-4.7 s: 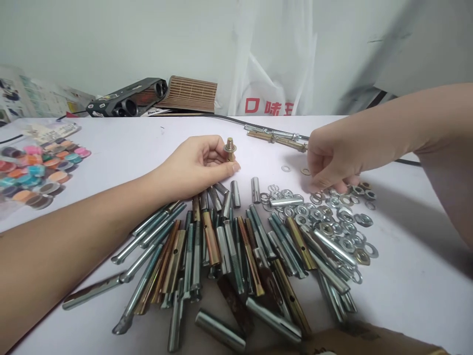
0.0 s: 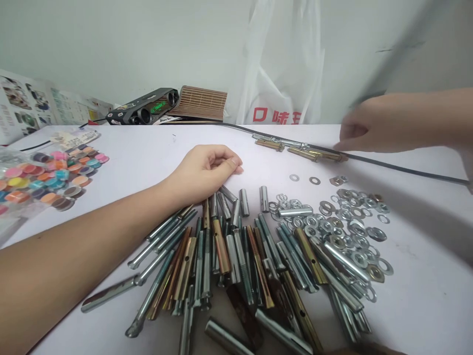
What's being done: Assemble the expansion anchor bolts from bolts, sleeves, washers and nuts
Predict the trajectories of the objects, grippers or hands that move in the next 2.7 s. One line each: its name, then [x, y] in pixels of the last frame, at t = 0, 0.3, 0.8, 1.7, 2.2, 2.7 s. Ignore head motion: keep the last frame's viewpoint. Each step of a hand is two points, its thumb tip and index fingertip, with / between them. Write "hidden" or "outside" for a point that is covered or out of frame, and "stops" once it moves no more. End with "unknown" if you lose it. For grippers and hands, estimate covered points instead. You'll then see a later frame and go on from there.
brass threaded bolt: hidden hidden hidden [230, 160] [244, 160] [245, 172]
brass expansion sleeve: [222, 247] [222, 247] [222, 247] [222, 247] [225, 201] [247, 141]
left hand: [246, 160]/[245, 170] [237, 191]/[254, 184] [236, 195]/[254, 192] [242, 151]/[245, 150] [250, 171]/[246, 164] [253, 184]/[253, 177]

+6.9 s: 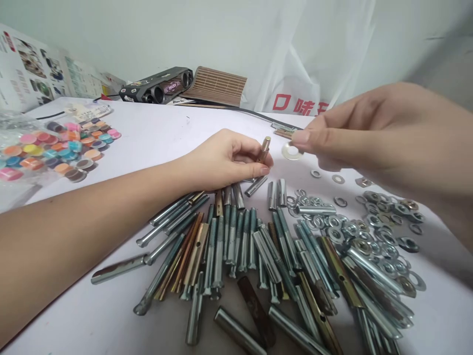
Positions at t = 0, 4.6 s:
flat metal washer: [292, 152] [261, 152]
right hand: [297, 130]/[317, 158] [310, 209]/[327, 205]

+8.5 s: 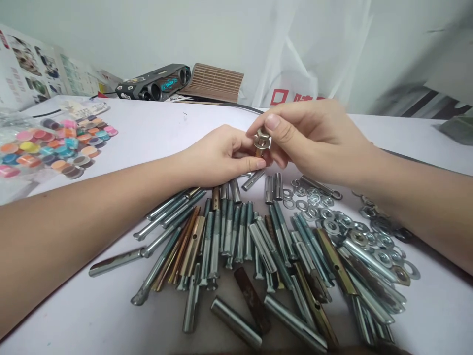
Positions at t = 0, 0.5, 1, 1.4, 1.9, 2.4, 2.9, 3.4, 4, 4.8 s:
brass threaded bolt: [260, 152] [259, 150] [260, 152] [257, 149] [262, 144] [257, 138] [261, 137] [261, 140] [257, 135] [263, 130]
brass expansion sleeve: [259, 154] [258, 151] [259, 154] [256, 150] [261, 145] [256, 138] [261, 137] [261, 140] [257, 135] [263, 130]
flat metal washer: [262, 143] [260, 143] [261, 143] [257, 140] [268, 135] [266, 138] [275, 134] [277, 138] [280, 135] [284, 129]
metal hex nut: [264, 132] [262, 133] [265, 133] [260, 131] [273, 128] [274, 137] [279, 133] [282, 138] [276, 134] [289, 129]
left hand: [266, 165]/[272, 168] [265, 166]/[268, 167] [265, 166]/[270, 166] [263, 166]/[267, 165] [263, 160]/[267, 158] [247, 143]/[263, 139] [252, 139]/[260, 139] [255, 139]/[264, 142] [258, 121]/[263, 132] [249, 125]/[259, 126]
right hand: [260, 130]/[255, 150] [262, 137]/[259, 139] [274, 122]/[287, 150] [266, 139]/[253, 134] [277, 136]/[266, 129] [283, 142]/[265, 133] [279, 138]/[269, 130] [279, 132]/[278, 150] [284, 128]/[278, 148] [276, 141]/[283, 148]

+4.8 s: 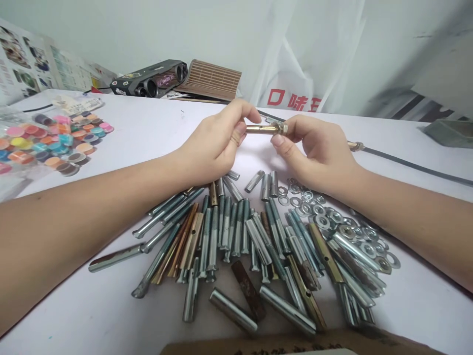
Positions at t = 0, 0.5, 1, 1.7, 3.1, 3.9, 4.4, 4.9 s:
brass threaded bolt: [260, 129] [257, 132] [260, 134] [265, 133] [264, 134] [270, 140] [264, 131] [262, 146]
brass expansion sleeve: [260, 129] [257, 132] [260, 134] [266, 133] [265, 134] [272, 140] [266, 131] [264, 146]
metal hex nut: [285, 129] [278, 135] [282, 136] [289, 132] [289, 135] [294, 140] [293, 127] hidden
left hand: [246, 124]/[256, 126] [243, 127]/[253, 132] [245, 126]/[252, 131] [254, 122]/[257, 113] [255, 126]/[232, 148] [257, 136]/[239, 151] [251, 138]/[243, 144] [261, 153]/[252, 155]
right hand: [272, 140]/[279, 147] [274, 142]/[274, 140] [280, 138]/[277, 151] [287, 128]/[285, 159] [286, 129]/[296, 163] [287, 125]/[312, 162] [288, 127]/[292, 149] [275, 138]/[275, 138]

